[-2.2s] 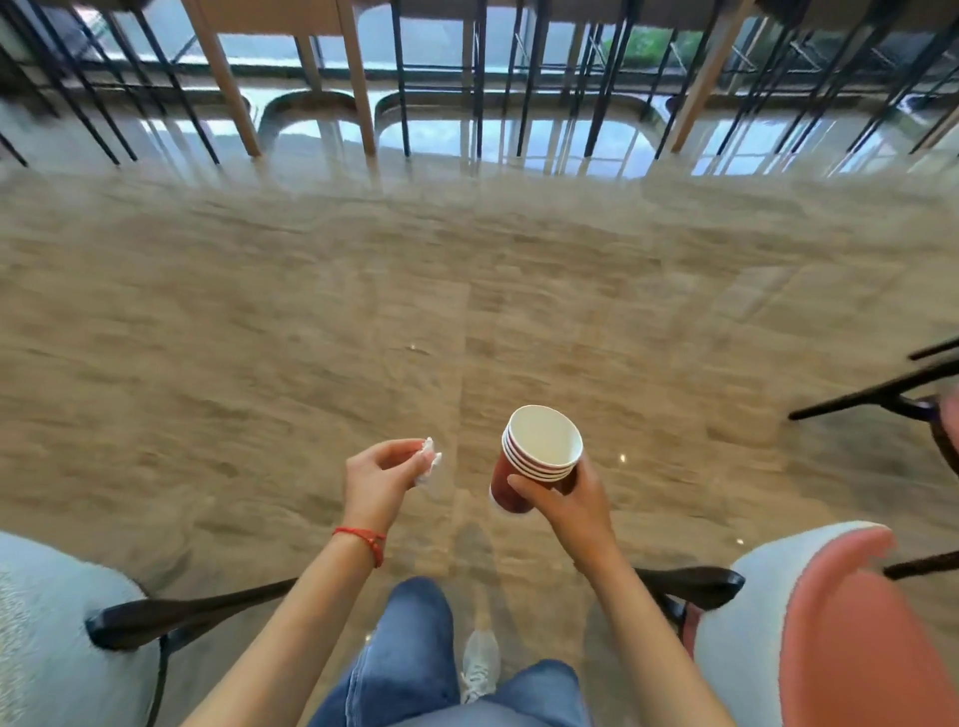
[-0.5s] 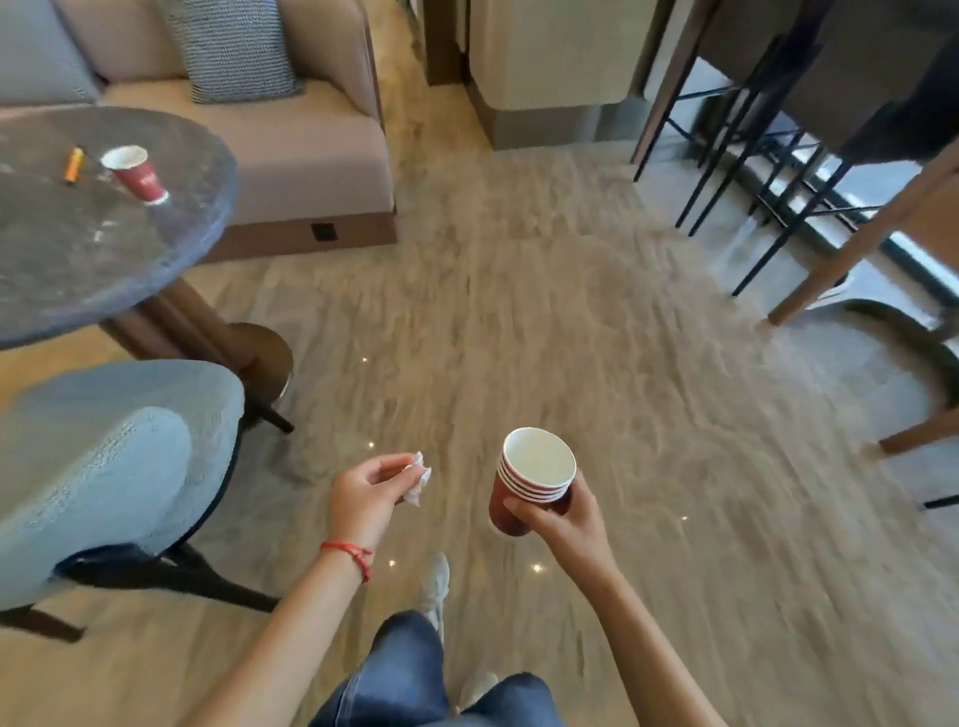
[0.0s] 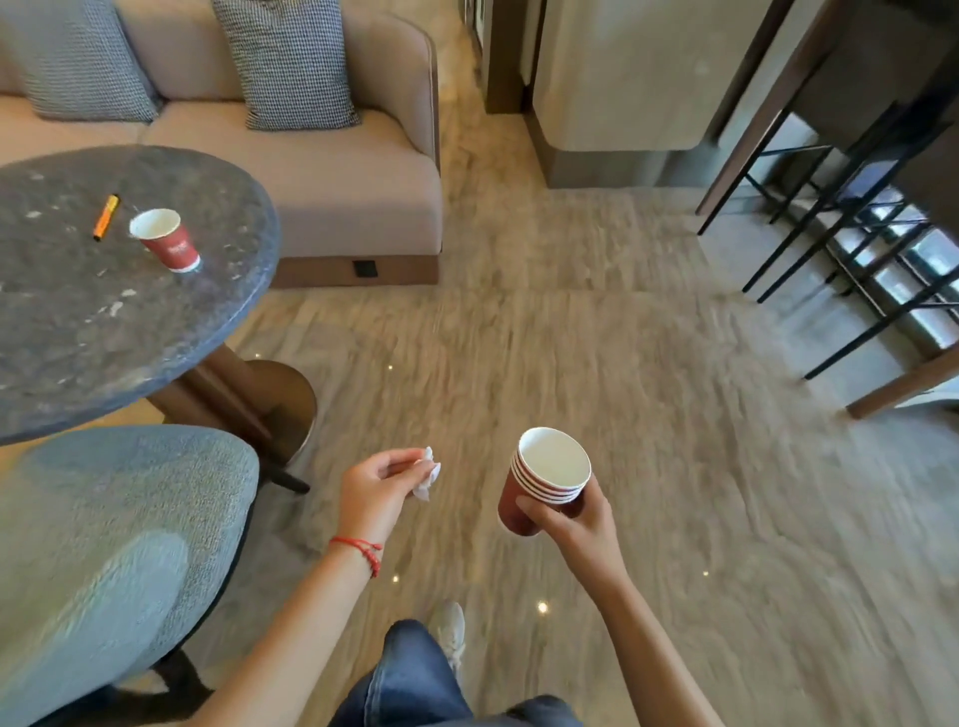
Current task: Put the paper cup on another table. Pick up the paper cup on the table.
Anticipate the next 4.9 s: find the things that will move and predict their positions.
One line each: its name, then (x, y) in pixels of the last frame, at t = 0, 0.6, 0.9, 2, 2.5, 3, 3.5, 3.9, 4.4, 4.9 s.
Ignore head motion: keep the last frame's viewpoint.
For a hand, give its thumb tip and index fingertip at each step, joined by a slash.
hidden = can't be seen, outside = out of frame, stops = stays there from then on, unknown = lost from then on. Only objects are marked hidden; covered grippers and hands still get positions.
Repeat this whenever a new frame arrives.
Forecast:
stack of red paper cups: (542, 478) (524, 274) (493, 233) (325, 153) (229, 185) (149, 212) (164, 245) (176, 263) (155, 277) (204, 304)
crumpled white tissue: (427, 474) (428, 285) (413, 257) (294, 201) (236, 244) (178, 284) (179, 302) (176, 310) (177, 328) (281, 331)
red paper cup: (166, 240) (166, 240) (166, 240) (166, 240) (166, 240) (166, 240) (166, 240) (172, 253) (179, 269) (234, 281)
left hand: (432, 461)/(428, 450) (430, 275)/(426, 269) (412, 248)/(408, 246) (291, 198)/(283, 196) (228, 243)/(218, 238) (168, 282)/(158, 282) (169, 299)/(160, 304) (167, 307)/(158, 314) (167, 330)/(158, 329) (275, 332)/(276, 335)
right hand: (517, 504)/(543, 461) (508, 289)/(524, 265) (482, 249)/(491, 225) (328, 165)/(315, 148) (244, 198)/(213, 180) (171, 232)/(139, 206) (188, 264)/(152, 239) (196, 279)/(159, 259) (189, 289)/(143, 276) (239, 295)/(195, 319)

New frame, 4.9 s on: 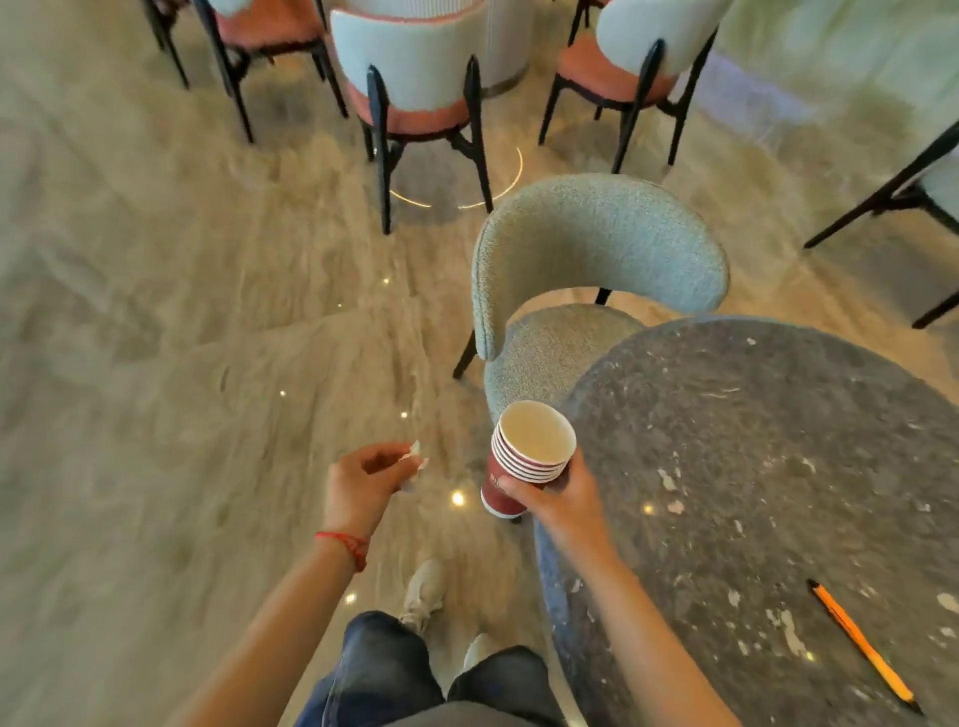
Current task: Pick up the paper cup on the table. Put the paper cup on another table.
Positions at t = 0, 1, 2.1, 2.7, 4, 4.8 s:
stack of red paper cups: (529, 453) (168, 262) (134, 25) outside outside outside
crumpled white tissue: (415, 457) (76, 302) (70, 48) outside outside outside
red paper cup: (506, 495) (158, 298) (129, 47) outside outside outside
left hand: (421, 453)/(416, 446) (81, 292)/(71, 289) (70, 42)/(68, 43) outside outside outside
right hand: (495, 485)/(527, 433) (143, 289)/(171, 257) (119, 37)/(136, 26) outside outside outside

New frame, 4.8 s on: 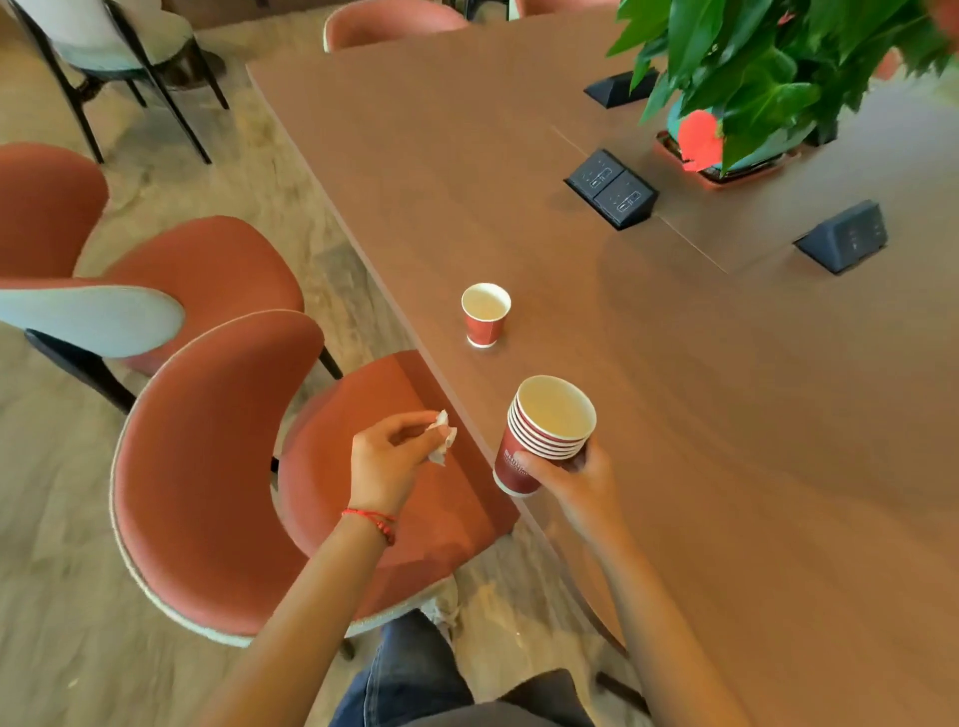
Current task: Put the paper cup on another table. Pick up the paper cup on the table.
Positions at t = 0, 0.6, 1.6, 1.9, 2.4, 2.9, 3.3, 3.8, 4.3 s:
stack of red paper cups: (545, 430) (516, 298) (489, 304) (486, 300) (432, 306) (132, 467) outside outside outside
crumpled white tissue: (442, 438) (426, 321) (405, 351) (396, 352) (348, 367) (16, 582) outside outside outside
red paper cup: (518, 471) (492, 329) hidden hidden hidden hidden hidden hidden hidden
red paper cup: (484, 315) (484, 315) (474, 333) (471, 339) (425, 356) (166, 523) outside outside outside
left hand: (444, 429)/(439, 417) (429, 316)/(424, 304) (407, 343)/(401, 335) (397, 344)/(392, 335) (346, 361)/(337, 351) (15, 573)/outside outside outside outside
right hand: (515, 459)/(540, 412) (484, 321)/(513, 294) (461, 325)/(489, 305) (460, 321)/(488, 297) (414, 330)/(428, 302) (122, 530)/(132, 464) outside outside outside

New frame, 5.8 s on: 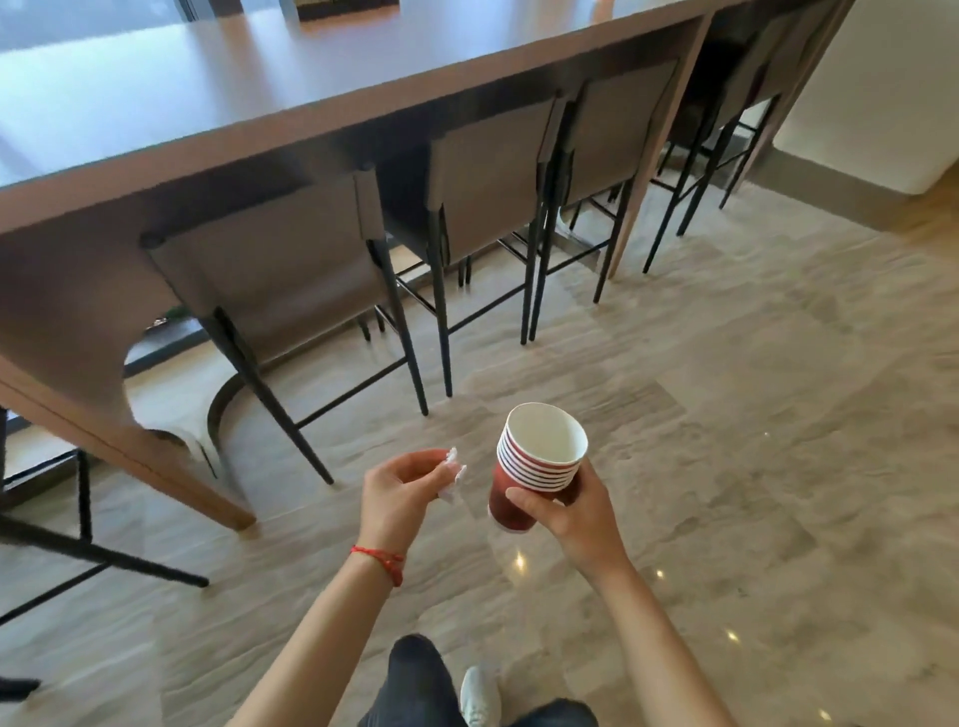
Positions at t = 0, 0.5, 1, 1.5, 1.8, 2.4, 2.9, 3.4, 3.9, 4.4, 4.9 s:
stack of red paper cups: (538, 460) (635, 353) (768, 291) (842, 193) (847, 142) (814, 71) (750, 25) outside outside outside outside
crumpled white tissue: (453, 471) (570, 322) (707, 267) (778, 185) (787, 136) (766, 76) (722, 44) outside outside outside outside
red paper cup: (512, 507) (601, 373) (734, 302) (815, 206) (821, 155) (800, 86) (750, 42) outside outside hidden hidden
left hand: (458, 457)/(453, 454) (577, 317)/(574, 315) (714, 262)/(710, 262) (783, 182)/(784, 177) (792, 133)/(791, 130) (767, 73)/(766, 71) (719, 40)/(719, 34) outside outside outside outside
right hand: (505, 496)/(532, 446) (602, 360)/(633, 351) (737, 290)/(767, 290) (822, 190)/(837, 198) (824, 144)/(842, 146) (803, 75)/(807, 76) (751, 36)/(741, 25) outside outside outside outside

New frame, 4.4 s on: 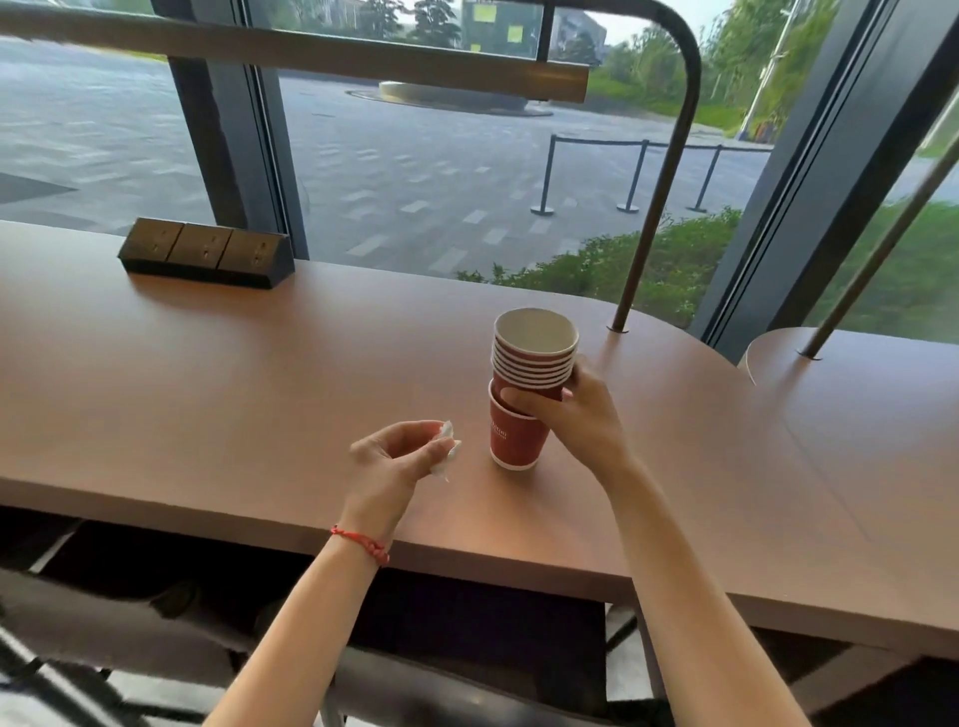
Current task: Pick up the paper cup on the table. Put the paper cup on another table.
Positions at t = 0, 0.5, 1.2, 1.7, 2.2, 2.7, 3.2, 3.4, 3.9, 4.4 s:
stack of red paper cups: (532, 367) (543, 396) outside hidden hidden hidden hidden hidden hidden hidden
crumpled white tissue: (447, 448) (462, 443) (759, 586) outside hidden hidden hidden hidden hidden hidden
red paper cup: (517, 429) (525, 439) outside hidden hidden hidden hidden hidden hidden hidden
left hand: (455, 439)/(448, 428) (471, 434)/(465, 422) (783, 585)/(772, 565) outside unknown
right hand: (501, 394)/(533, 358) (508, 425)/(542, 381) (895, 705)/(958, 649) unknown

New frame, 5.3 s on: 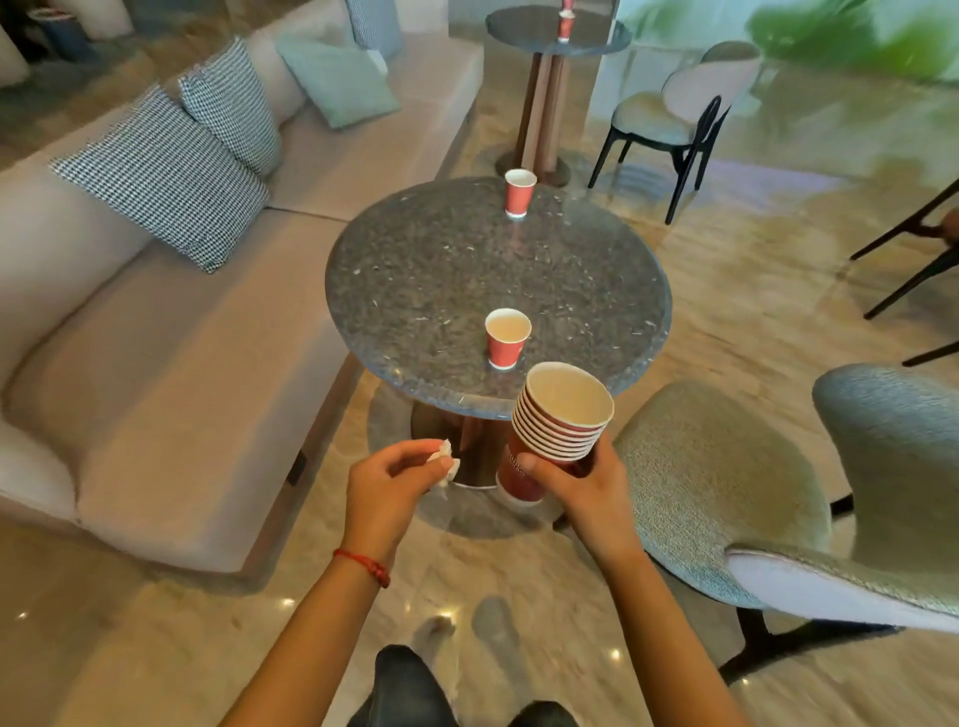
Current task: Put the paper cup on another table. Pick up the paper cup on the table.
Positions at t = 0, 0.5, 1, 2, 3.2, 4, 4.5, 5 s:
stack of red paper cups: (556, 426) (546, 312) (532, 289) (524, 320) outside outside outside outside
crumpled white tissue: (445, 462) (456, 342) (461, 330) (463, 313) (830, 586) outside outside outside
red paper cup: (523, 475) (521, 347) hidden hidden hidden hidden hidden hidden
red paper cup: (506, 339) (506, 339) (506, 339) (502, 346) (827, 704) outside outside outside
left hand: (450, 460)/(444, 443) (461, 340)/(456, 326) (464, 324)/(460, 315) (469, 309)/(467, 298) (843, 591)/(860, 580) outside outside outside
right hand: (516, 463)/(551, 414) (516, 335)/(544, 306) (506, 315)/(535, 280) (494, 342)/(531, 313) (848, 692)/outside outside outside outside

